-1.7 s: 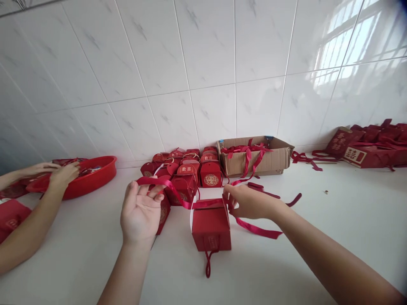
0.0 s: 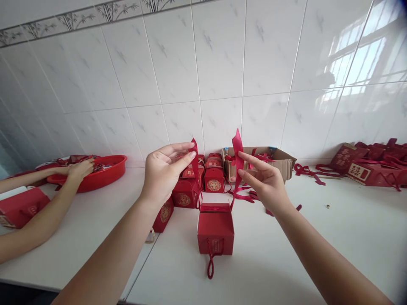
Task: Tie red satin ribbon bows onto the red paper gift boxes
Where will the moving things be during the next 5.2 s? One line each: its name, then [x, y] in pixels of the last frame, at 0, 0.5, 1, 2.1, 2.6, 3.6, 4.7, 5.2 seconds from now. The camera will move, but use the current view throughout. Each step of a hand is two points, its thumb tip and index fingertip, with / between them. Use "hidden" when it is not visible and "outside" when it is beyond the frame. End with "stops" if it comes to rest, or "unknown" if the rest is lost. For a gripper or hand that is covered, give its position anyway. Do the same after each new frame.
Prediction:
red paper gift box: [215, 230] [219, 233] [222, 236] stops
red satin ribbon: [214, 208] [217, 210] [218, 213] [218, 211] [216, 212] [216, 214] [214, 213] [214, 185]
left hand: [198, 154]/[192, 145] [201, 154]/[197, 153] [202, 155]/[197, 143] [203, 155]/[200, 142] [220, 168]/[201, 126] [216, 174]/[203, 148] [201, 163]/[208, 167] [194, 172]/[190, 163]
right hand: [240, 172]/[238, 153] [246, 172]/[244, 150] [250, 173]/[246, 153] [246, 169]/[244, 153] [220, 173]/[226, 174] [222, 174]/[218, 170] [225, 185]/[216, 185] [239, 188]/[227, 185]

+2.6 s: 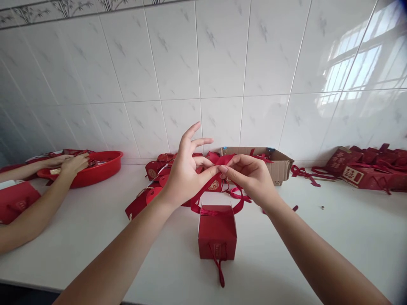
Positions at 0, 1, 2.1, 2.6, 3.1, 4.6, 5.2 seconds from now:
red satin ribbon: [216, 212] [215, 213] [213, 212] [213, 184] [214, 209] [216, 216] [217, 219]
left hand: [221, 167]/[203, 124] [216, 173]/[204, 146] [200, 162]/[207, 166] [193, 170]/[190, 161] [159, 209]/[165, 195] [209, 216]/[202, 206] [196, 209]/[194, 214]
right hand: [221, 172]/[226, 173] [222, 173]/[218, 169] [225, 185]/[215, 185] [238, 188]/[227, 184] [272, 221]/[265, 220] [228, 213]/[237, 226] [235, 214]/[248, 217]

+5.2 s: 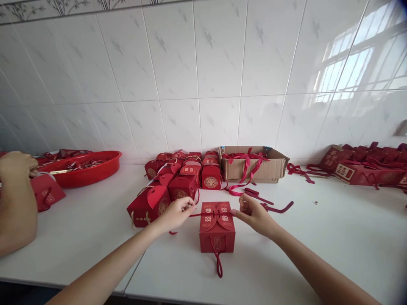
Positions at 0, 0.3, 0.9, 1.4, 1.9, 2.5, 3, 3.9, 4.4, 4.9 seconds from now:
red paper gift box: [217, 228] [218, 229] [220, 237] [218, 236] [218, 234] [218, 234] [217, 235] [216, 234] [217, 232] [218, 226]
left hand: [196, 205]/[194, 211] [194, 229]/[196, 234] [211, 218]/[223, 211] [213, 213]/[217, 219] [201, 208]/[203, 212] [218, 209]/[218, 205] [221, 218]/[218, 205] [221, 207]/[208, 203] [196, 194]/[199, 195] [209, 206]/[204, 199]
right hand: [233, 209]/[245, 212] [241, 211]/[244, 222] [219, 217]/[226, 223] [222, 219]/[226, 221] [233, 219]/[237, 220] [234, 224]/[235, 225] [235, 234]/[237, 233] [233, 235]/[236, 236] [234, 251]/[228, 199] [232, 243]/[223, 201]

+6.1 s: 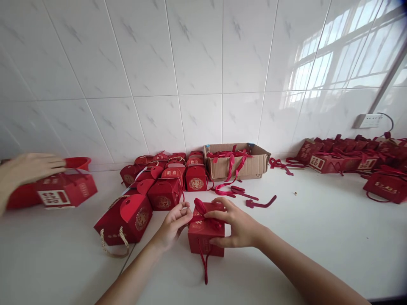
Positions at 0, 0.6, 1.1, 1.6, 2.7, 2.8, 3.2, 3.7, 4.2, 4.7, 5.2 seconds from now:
red paper gift box: [207, 231] [256, 180] [328, 194] stops
red satin ribbon: [207, 213] [260, 171] [331, 180] stops
red paper gift box: [165, 194] [165, 194] [165, 194] [167, 195] [199, 209] [200, 205] [200, 205] [200, 205] [200, 205] [202, 211] [199, 233]
red satin ribbon: [224, 188] [224, 188] [224, 188] [224, 188] [242, 163] [249, 174] [242, 229] [245, 245] [240, 232] [241, 228] [242, 227]
left hand: [193, 213]/[190, 208] [186, 206]/[189, 208] [196, 214]/[192, 208] [174, 197]/[161, 187] [188, 221]/[190, 196] [184, 212]/[184, 189] [219, 223]/[226, 232] [214, 221]/[213, 229] [209, 212]/[202, 203] [198, 207]/[177, 197] [188, 229]/[170, 209]
right hand: [215, 248]/[204, 217] [259, 182]/[263, 168] [283, 181]/[306, 168] [241, 210]/[238, 204] [243, 148]/[244, 155] [236, 161]/[241, 168] [225, 222]/[226, 231] [223, 218]/[202, 204] [211, 214]/[217, 218] [213, 188]/[226, 196] [219, 193]/[236, 198]

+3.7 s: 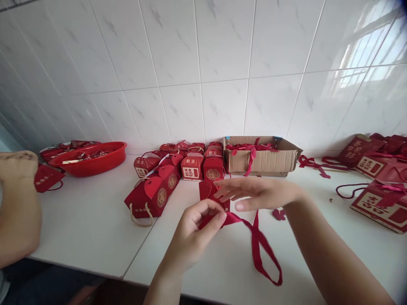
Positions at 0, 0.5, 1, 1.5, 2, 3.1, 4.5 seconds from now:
red paper gift box: [212, 195] [212, 195] [215, 200] [211, 220] [214, 227] [208, 229] [218, 237]
red satin ribbon: [258, 241] [254, 228] [256, 224] [256, 223] [253, 227] [244, 237] [249, 241]
left hand: [226, 212]/[224, 220] [222, 203]/[215, 193] [212, 195]/[193, 183] [201, 215]/[185, 193] [206, 220]/[212, 208] [200, 221]/[199, 211] [196, 212]/[191, 208]
right hand: [236, 211]/[215, 194] [223, 206]/[229, 210] [228, 180]/[242, 189] [235, 185]/[252, 192] [233, 200]/[248, 206] [210, 199]/[211, 205] [208, 209]/[220, 217]

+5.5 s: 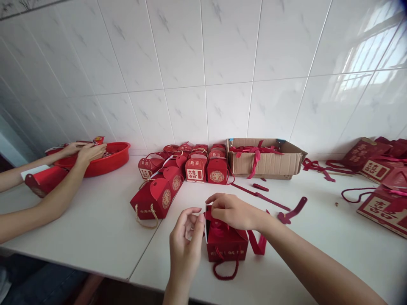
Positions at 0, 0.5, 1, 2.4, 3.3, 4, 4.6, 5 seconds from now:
red satin ribbon: [256, 242] [256, 241] [218, 214] [233, 217] [233, 198] [238, 197] [245, 201] [239, 187]
left hand: [203, 214]/[201, 215] [205, 214]/[202, 228] [158, 226]/[143, 229] [186, 245]/[187, 253] [189, 171]/[193, 161] [204, 163]/[214, 154] [215, 172]/[228, 173] [235, 190]/[230, 206]
right hand: [215, 213]/[225, 221] [214, 214]/[226, 223] [240, 224]/[246, 217] [262, 234]/[248, 227] [243, 163]/[240, 165] [253, 160]/[251, 163] [261, 156]/[257, 156] [239, 185]/[228, 180]

